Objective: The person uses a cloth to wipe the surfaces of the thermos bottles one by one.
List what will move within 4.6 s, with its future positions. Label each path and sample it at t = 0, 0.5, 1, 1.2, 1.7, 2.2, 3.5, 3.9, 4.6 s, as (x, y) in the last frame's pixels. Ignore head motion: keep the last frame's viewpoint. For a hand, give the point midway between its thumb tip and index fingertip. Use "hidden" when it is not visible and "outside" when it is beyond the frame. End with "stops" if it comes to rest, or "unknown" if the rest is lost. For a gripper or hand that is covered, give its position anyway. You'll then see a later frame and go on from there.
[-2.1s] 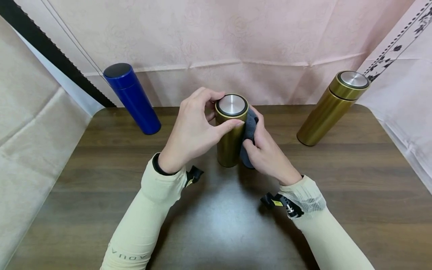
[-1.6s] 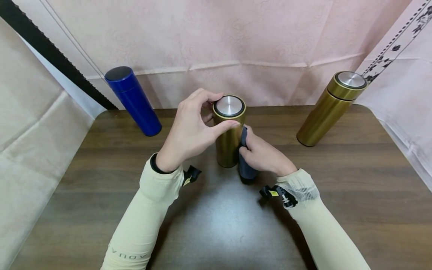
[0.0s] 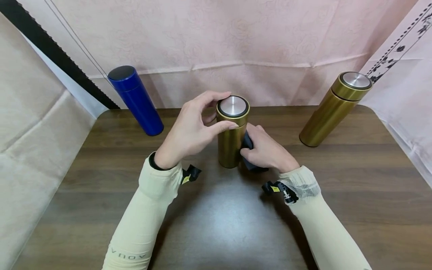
dark gray cloth: (248, 148) (254, 163) (265, 146) (261, 143) (249, 138) (247, 160) (264, 140) (252, 143) (249, 163)
left hand: (232, 111) (230, 112) (234, 114) (233, 116) (232, 114) (232, 114) (235, 119) stops
right hand: (237, 142) (241, 145) (258, 134) (256, 127) (241, 122) (235, 142) (257, 127) (242, 123) (235, 145)

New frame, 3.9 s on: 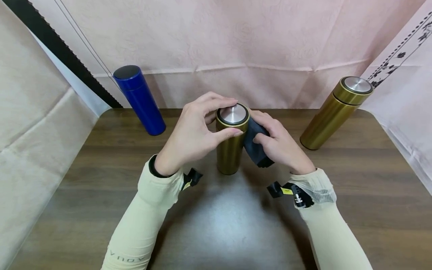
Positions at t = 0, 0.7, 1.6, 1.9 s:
dark gray cloth: (254, 144) (250, 164) (263, 148) (271, 128)
left hand: (238, 119) (236, 119) (226, 126) (226, 137)
right hand: (245, 125) (237, 146) (252, 134) (264, 120)

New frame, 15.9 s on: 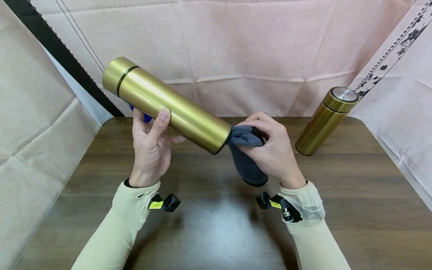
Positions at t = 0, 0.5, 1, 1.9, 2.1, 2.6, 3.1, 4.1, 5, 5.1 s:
dark gray cloth: (246, 155) (237, 164) (241, 156) (235, 165) (234, 165) (240, 158) (242, 161) (242, 164) (244, 160) (244, 160)
right hand: (232, 135) (222, 151) (228, 138) (219, 150) (219, 151) (226, 139) (226, 142) (224, 149) (226, 143) (226, 143)

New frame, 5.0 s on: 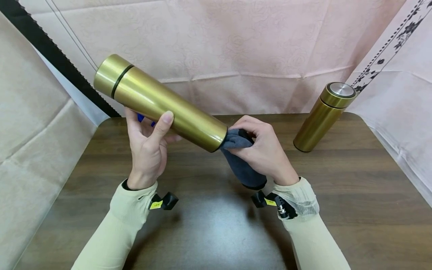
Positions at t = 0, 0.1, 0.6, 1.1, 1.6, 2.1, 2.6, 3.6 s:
right hand: (223, 142) (223, 142) (222, 145) (222, 147) (222, 148) (223, 148) (223, 153) (227, 141)

